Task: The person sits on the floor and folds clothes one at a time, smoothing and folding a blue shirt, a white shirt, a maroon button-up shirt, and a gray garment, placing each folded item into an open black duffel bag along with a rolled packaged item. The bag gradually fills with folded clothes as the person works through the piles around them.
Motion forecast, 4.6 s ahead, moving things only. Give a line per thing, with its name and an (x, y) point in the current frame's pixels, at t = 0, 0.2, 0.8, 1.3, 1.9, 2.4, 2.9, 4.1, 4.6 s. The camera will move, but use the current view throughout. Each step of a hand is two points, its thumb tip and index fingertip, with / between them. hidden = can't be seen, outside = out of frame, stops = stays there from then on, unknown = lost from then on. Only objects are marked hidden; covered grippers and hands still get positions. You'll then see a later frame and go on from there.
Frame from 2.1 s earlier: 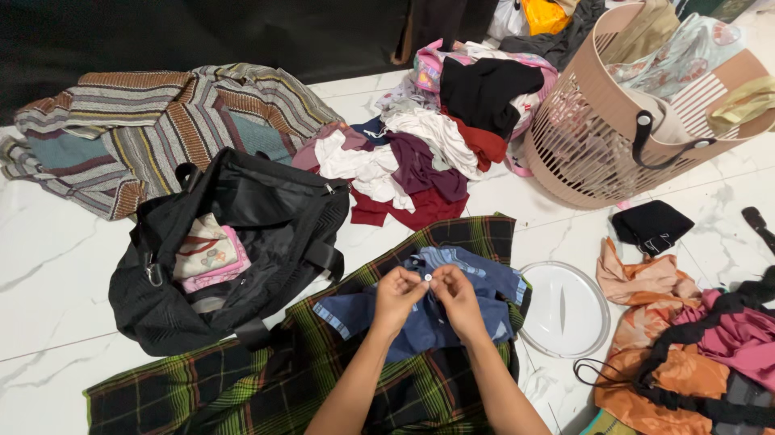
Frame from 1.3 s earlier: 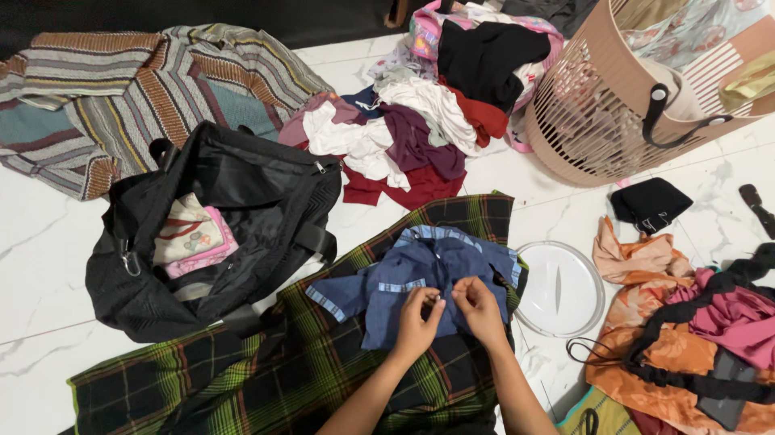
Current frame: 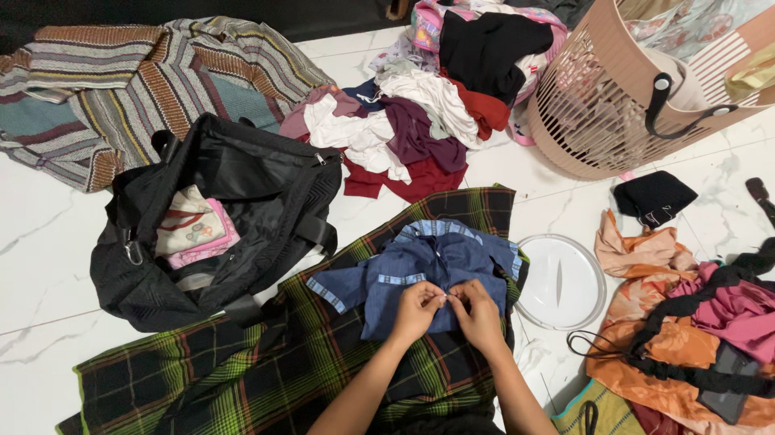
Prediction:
blue button-up shirt: (430, 272) (431, 273) (431, 274) (447, 279) (454, 306) (451, 314) (536, 134) (444, 301) (439, 267)
left hand: (444, 297)/(442, 296) (444, 299)/(439, 299) (443, 300)/(440, 300) (450, 282)/(450, 267) (469, 264)/(457, 257) (479, 265)/(465, 249) outside (323, 350)/(326, 347) (357, 283)/(360, 284)
right hand: (452, 298)/(455, 293) (454, 296)/(453, 297) (454, 298)/(452, 298) (490, 295)/(500, 288) (549, 354)/(549, 332) (561, 409)/(549, 394) (719, 237)/(723, 232) (562, 351)/(557, 348) (535, 290)/(535, 270)

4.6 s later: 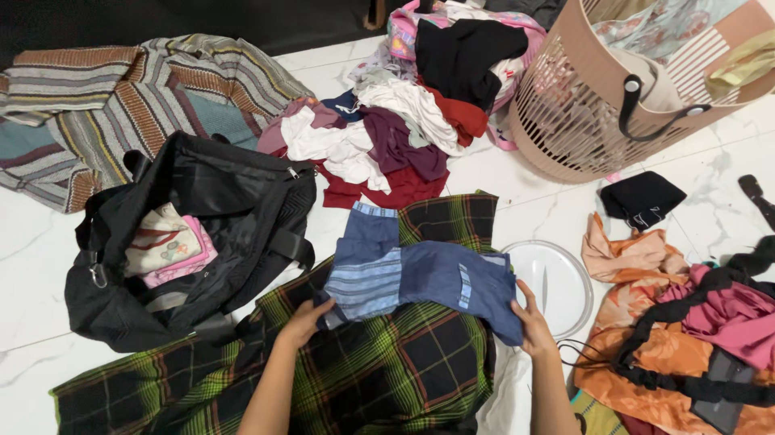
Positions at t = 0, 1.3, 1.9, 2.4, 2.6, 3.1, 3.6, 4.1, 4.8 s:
blue button-up shirt: (418, 278) (404, 295) (410, 310) (406, 307) (407, 312) (408, 302) (401, 295) (420, 322) (464, 328)
left hand: (335, 297)/(341, 297) (284, 348)/(270, 324) (336, 337)/(346, 329) (305, 323)/(346, 327) (320, 338)/(326, 332) (353, 252)/(347, 252) (310, 254)/(314, 244) (339, 325)/(320, 308) (483, 393)/(479, 320)
right hand: (514, 299)/(515, 279) (549, 314)/(556, 302) (379, 295)/(383, 272) (378, 344)/(347, 337) (397, 355)/(377, 351) (440, 252)/(439, 252) (511, 271)/(516, 264) (519, 328)/(508, 328) (589, 345)/(588, 312)

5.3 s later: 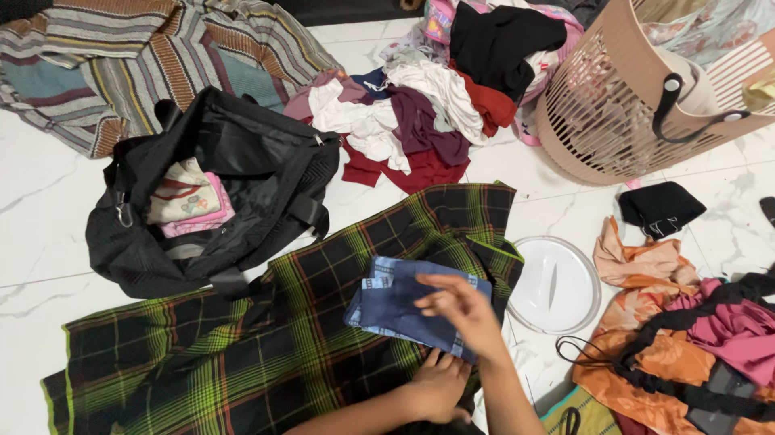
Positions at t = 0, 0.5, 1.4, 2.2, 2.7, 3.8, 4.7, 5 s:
blue button-up shirt: (418, 307) (423, 308) (440, 309) (428, 299) (355, 238) (232, 145) (211, 146) (232, 149)
black duffel bag: (214, 193) (214, 193) (214, 193) (214, 193) (203, 187) (214, 165) (216, 174) (208, 161)
left hand: (468, 418)/(465, 364) (454, 358)/(426, 288) (451, 387)/(449, 369) (408, 285)/(412, 272) (252, 204)/(237, 191) (127, 63)/(129, 57) (149, 74)/(149, 65) (128, 98)/(108, 66)
right hand: (443, 296)/(438, 272) (480, 314)/(494, 293) (469, 295)/(480, 271) (447, 303)/(456, 277) (377, 240)/(367, 231) (258, 153)/(236, 141) (220, 157)/(216, 144) (183, 208)/(167, 180)

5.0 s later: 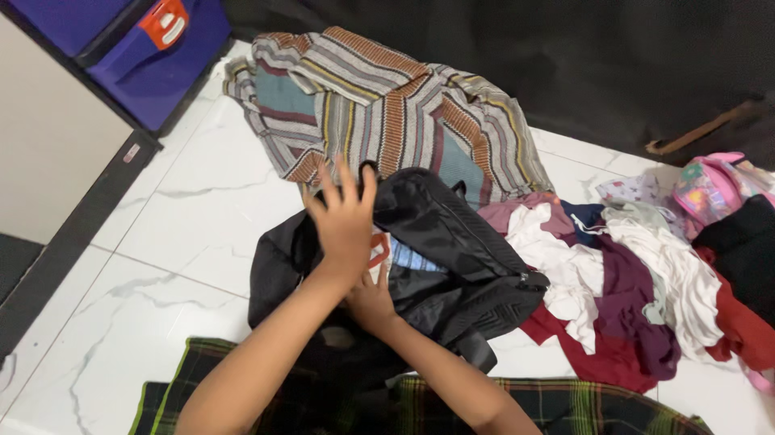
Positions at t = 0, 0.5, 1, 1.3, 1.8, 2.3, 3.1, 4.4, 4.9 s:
white T-shirt with red print: (558, 266) (558, 266) (558, 266) (553, 268) (608, 331) (706, 420) outside outside outside
black duffel bag: (390, 275) (382, 284) (375, 285) (381, 293) stops
left hand: (363, 204)/(365, 173) (274, 291)/(307, 238) (328, 276)/(305, 235) (425, 310)/(408, 272) (587, 372)/(550, 297) (609, 388)/(611, 374) outside outside outside
right hand: (338, 303)/(338, 269) (341, 261)/(340, 237) (498, 262)/(491, 256) (552, 289)/(561, 273) (684, 320)/(662, 315) outside outside outside outside

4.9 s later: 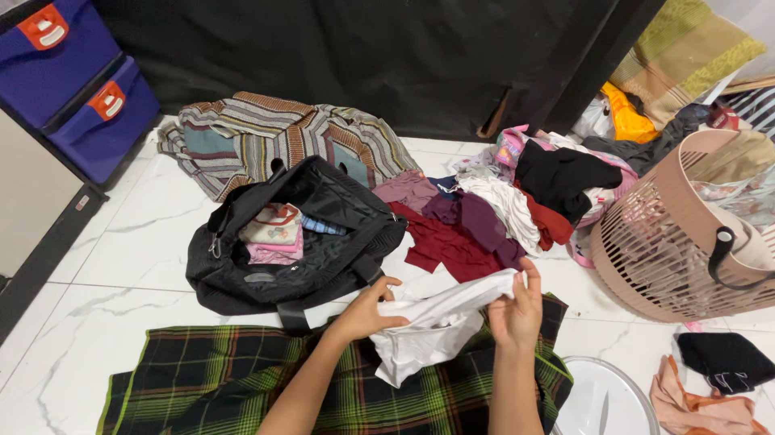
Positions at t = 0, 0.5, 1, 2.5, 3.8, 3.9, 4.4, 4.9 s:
white T-shirt with red print: (430, 324) (438, 305) (382, 315) (432, 347) (365, 306) (373, 306) (435, 278) (431, 296)
left hand: (401, 322)/(396, 290) (351, 291)/(345, 274) (416, 311)/(408, 298) (362, 303)/(362, 302) (384, 315)/(382, 281) (371, 307)/(368, 278) (347, 284)/(333, 293) (349, 287)/(347, 278)
right hand: (521, 276)/(525, 259) (588, 300)/(597, 290) (401, 317)/(392, 311) (453, 357)/(441, 348) (361, 304)/(356, 290) (374, 306)/(370, 293) (532, 252)/(552, 233) (566, 260)/(584, 254)

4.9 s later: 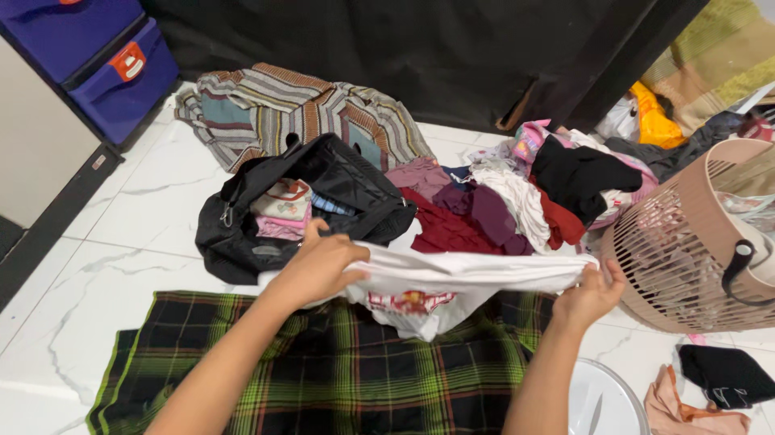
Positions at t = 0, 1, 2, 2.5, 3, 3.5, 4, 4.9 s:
white T-shirt with red print: (442, 284) (442, 349) (471, 318) (491, 293) (467, 333) (467, 338) (479, 347) (489, 353)
left hand: (362, 266)/(361, 257) (375, 339)/(369, 320) (391, 305)/(381, 262) (361, 311)/(367, 302) (378, 288)/(385, 298) (387, 316)/(377, 338) (403, 325)/(400, 339) (400, 308)/(401, 307)
right hand: (583, 262)/(602, 258) (425, 421)/(423, 416) (636, 339)/(633, 338) (660, 406)/(671, 390) (581, 351)/(583, 345) (585, 360)/(605, 343) (627, 369)/(658, 348) (654, 390)/(689, 373)

